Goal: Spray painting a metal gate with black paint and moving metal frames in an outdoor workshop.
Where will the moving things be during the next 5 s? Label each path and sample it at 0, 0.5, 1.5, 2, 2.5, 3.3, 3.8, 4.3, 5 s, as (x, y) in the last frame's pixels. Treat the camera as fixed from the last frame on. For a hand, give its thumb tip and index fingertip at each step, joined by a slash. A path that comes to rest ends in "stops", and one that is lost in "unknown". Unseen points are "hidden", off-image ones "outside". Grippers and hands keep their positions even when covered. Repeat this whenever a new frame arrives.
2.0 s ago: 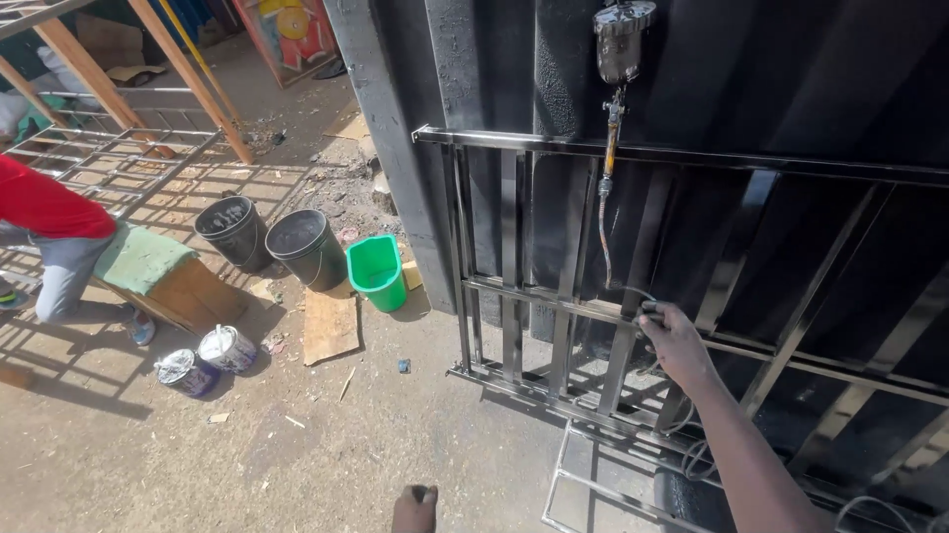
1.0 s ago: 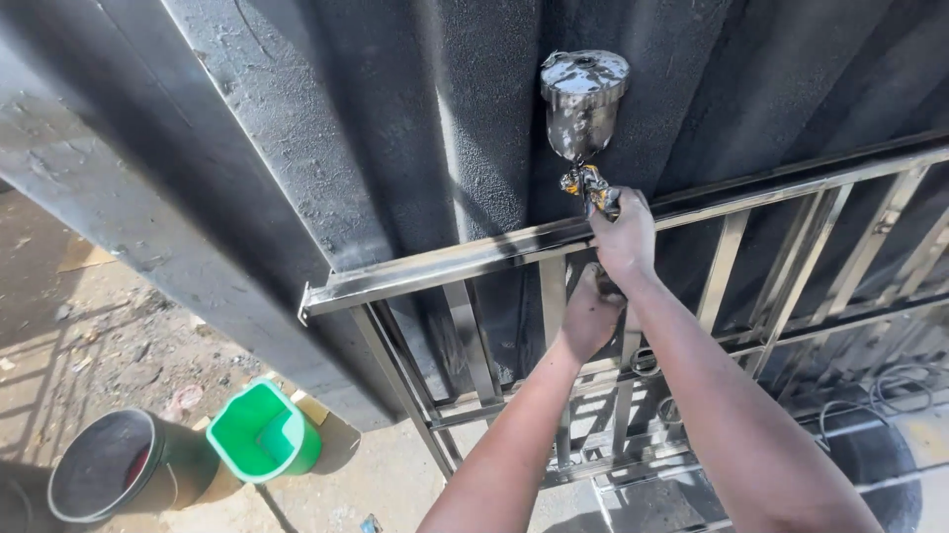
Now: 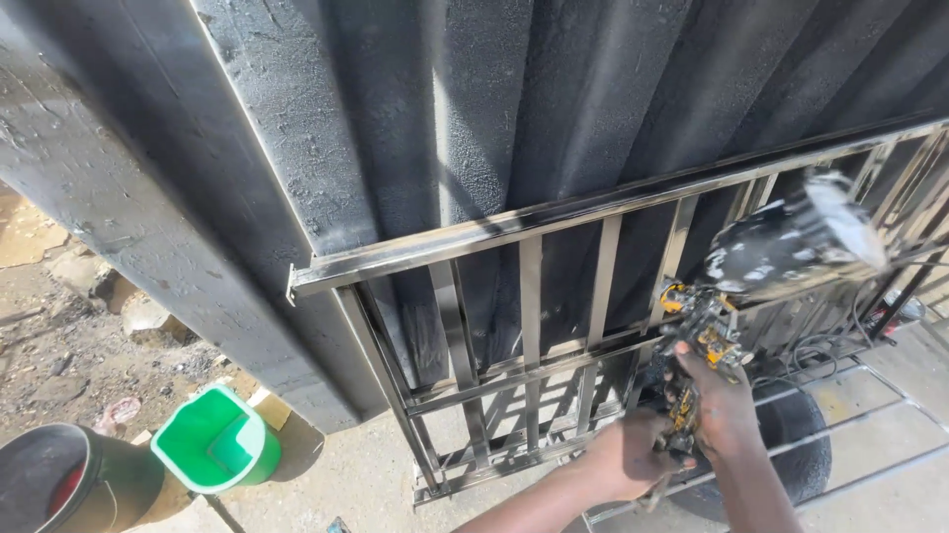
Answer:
paint spray gun with metal cup: (719, 296) (674, 301) (486, 344) (480, 363) (417, 358) (409, 311) (317, 219) (219, 217) (496, 180)
coiled air hose: (823, 352) (773, 430) (597, 412) (562, 432) (548, 434) (518, 423) (392, 449) (348, 435) (504, 439)
left hand: (699, 466)/(673, 450) (666, 468)/(643, 460) (250, 321)/(262, 306) (239, 300)/(243, 282) (211, 308)/(215, 296) (205, 329)/(212, 316) (238, 335)/(247, 324) (231, 342)/(240, 337) (285, 302)/(284, 305)
right hand: (680, 347)/(677, 335) (636, 356)/(632, 353) (502, 427)/(511, 433) (473, 417)/(491, 407) (420, 419)/(446, 428) (446, 396)/(456, 442) (353, 265)/(387, 254) (294, 251)/(305, 284) (496, 221)/(554, 235)

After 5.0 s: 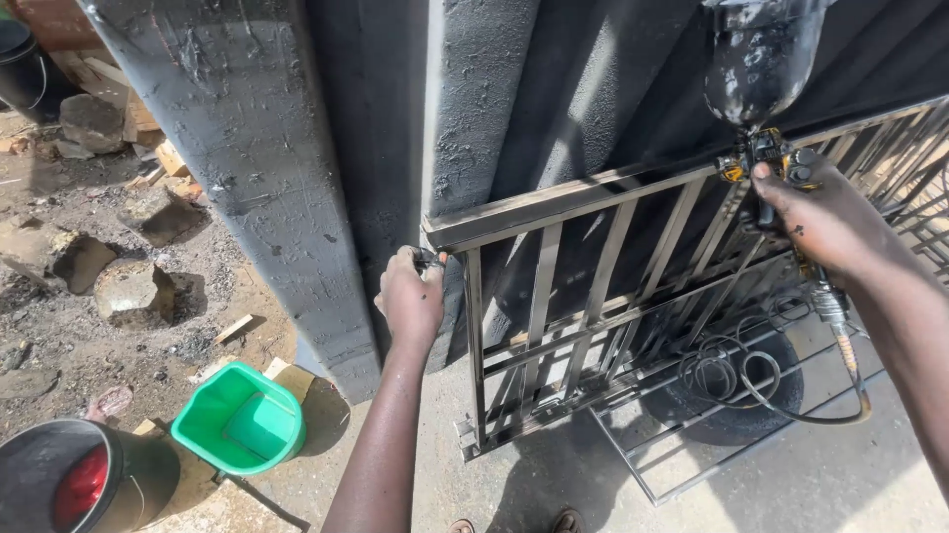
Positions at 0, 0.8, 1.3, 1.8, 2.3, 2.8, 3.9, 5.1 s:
paint spray gun with metal cup: (759, 130) (631, 134) (845, 105) (626, 167) (689, 140) (907, 79) outside outside
coiled air hose: (741, 378) (715, 361) (753, 357) (719, 383) (726, 365) (812, 305) (891, 264) (862, 184)
left hand: (431, 266)/(426, 269) (438, 255)/(402, 253) (443, 252)/(410, 249) (443, 253)/(403, 250) (443, 252)/(412, 251) (426, 262)/(402, 261) (755, 238)/(752, 217) outside
right hand: (744, 172)/(778, 186) (657, 159)/(646, 184) (824, 132)/(856, 143) (646, 212)/(630, 233) (710, 183)/(714, 215) (903, 104)/(895, 138) outside outside

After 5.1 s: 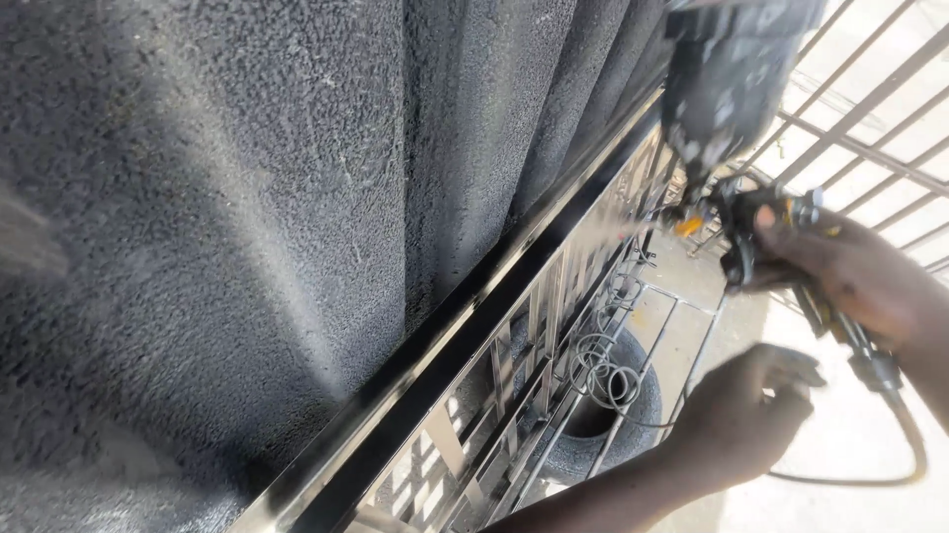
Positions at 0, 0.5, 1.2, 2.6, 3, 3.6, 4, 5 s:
paint spray gun with metal cup: (727, 178) (724, 185) (868, 314) (851, 102) (907, 68) outside outside outside
black slatted metal gate frame: (534, 378) (534, 378) (534, 378) (551, 346) (572, 360) (596, 370) (614, 385) (612, 389)
coiled air hose: (605, 373) (631, 404) (766, 449) (811, 324) (864, 318) (938, 312) outside outside
left hand: (802, 391)/(815, 383) (813, 470)/(838, 454) (871, 459)/(862, 438) (573, 268)/(534, 259) (596, 284)/(577, 283) (654, 323)/(639, 326) (682, 336)/(648, 335) (676, 337)/(650, 340)
right hand: (758, 224)/(738, 260) (753, 247)/(740, 257) (842, 301)/(840, 323) (884, 114)/(838, 144) (924, 93)/(890, 120) outside/(942, 147) outside outside

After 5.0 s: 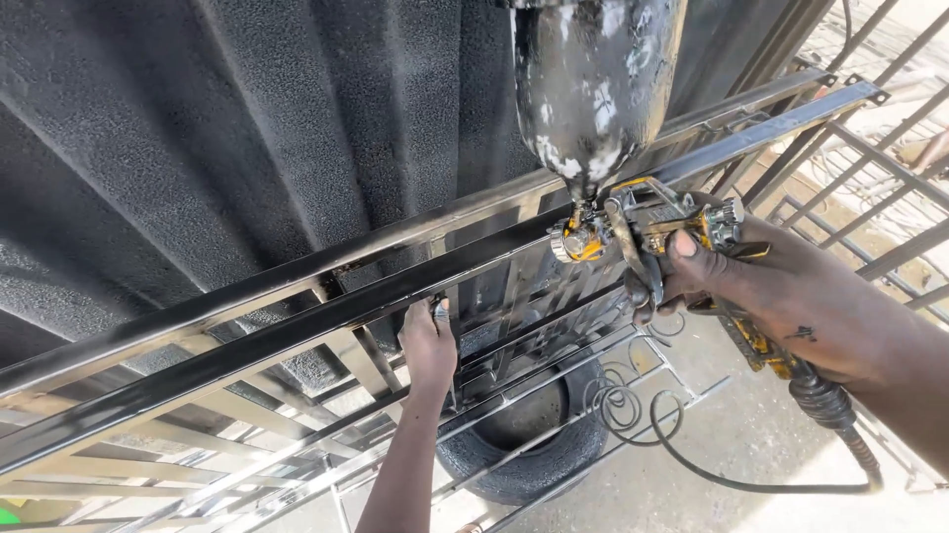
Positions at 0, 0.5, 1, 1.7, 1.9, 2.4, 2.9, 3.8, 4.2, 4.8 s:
paint spray gun with metal cup: (615, 192) (749, 119) (925, 71) (941, 42) outside outside outside (639, 116) (591, 133) hidden
black slatted metal gate frame: (452, 370) (455, 371) (466, 358) (473, 357) (470, 354) (460, 356) (473, 351) (462, 353) (456, 354) (439, 331)
coiled air hose: (641, 415) (661, 416) (715, 367) (814, 323) (806, 320) (809, 323) (797, 322) (746, 332) (628, 350) hidden
left hand: (442, 302)/(437, 306) (444, 302)/(441, 310) (436, 299)/(432, 299) (408, 294)/(404, 294) (404, 303)/(398, 297) (408, 329)/(387, 299) (412, 295)/(408, 296) (432, 293)/(419, 281) (435, 279)/(428, 272) (407, 247)/(411, 251)
right hand: (762, 280)/(682, 241) (771, 170)/(776, 202) (912, 111)/(939, 118) outside/(945, 97) outside outside outside (695, 149)/(677, 143) (640, 182)/(690, 168) unknown

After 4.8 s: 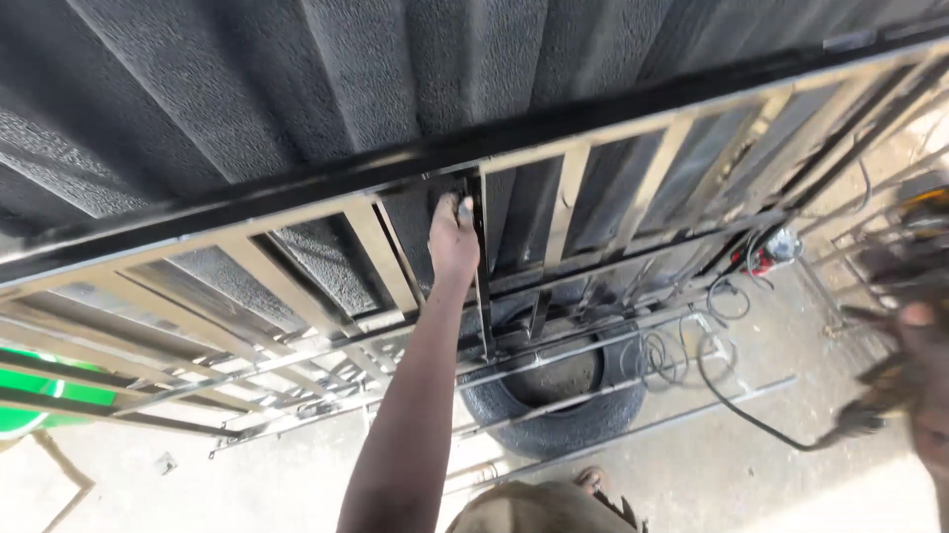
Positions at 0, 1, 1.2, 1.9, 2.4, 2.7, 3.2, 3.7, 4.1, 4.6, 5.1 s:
paint spray gun with metal cup: hidden outside outside outside (901, 327) (884, 211) (888, 175) (818, 180) (708, 202) (577, 234) (607, 217)
black slatted metal gate frame: (483, 293) (486, 264) (473, 275) stops
coiled air hose: hidden (763, 341) (741, 346) (804, 354) (853, 360) (843, 324) (856, 340) (821, 351) (761, 356) (684, 380) (686, 382)
left hand: (462, 203)/(466, 207) (449, 168)/(444, 152) (478, 225)/(454, 222) (659, 314)/(636, 311) (600, 403)/(586, 409) (759, 326)/(746, 332) (899, 245)/(886, 260) (843, 260)/(835, 267) (746, 285)/(739, 289) (625, 312)/(624, 318) (652, 293)/(645, 299)

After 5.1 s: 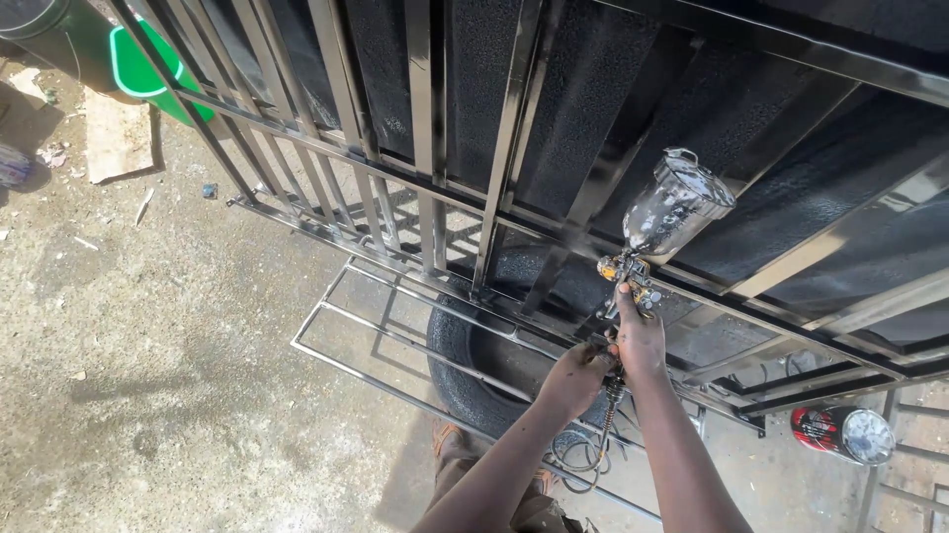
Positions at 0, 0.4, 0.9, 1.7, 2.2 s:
paint spray gun with metal cup: (645, 249) (838, 340) outside (569, 236) (461, 211)
coiled air hose: (578, 459) (672, 514) (687, 478) (519, 421) (396, 365)
left hand: (611, 354)/(608, 355) (771, 433)/(759, 434) outside/(919, 525) (543, 321)/(528, 337) (415, 286)/(417, 305)
right hand: (623, 293)/(619, 325) (789, 371)/(764, 398) outside/(923, 480) (548, 281)/(553, 308) (429, 250)/(440, 272)

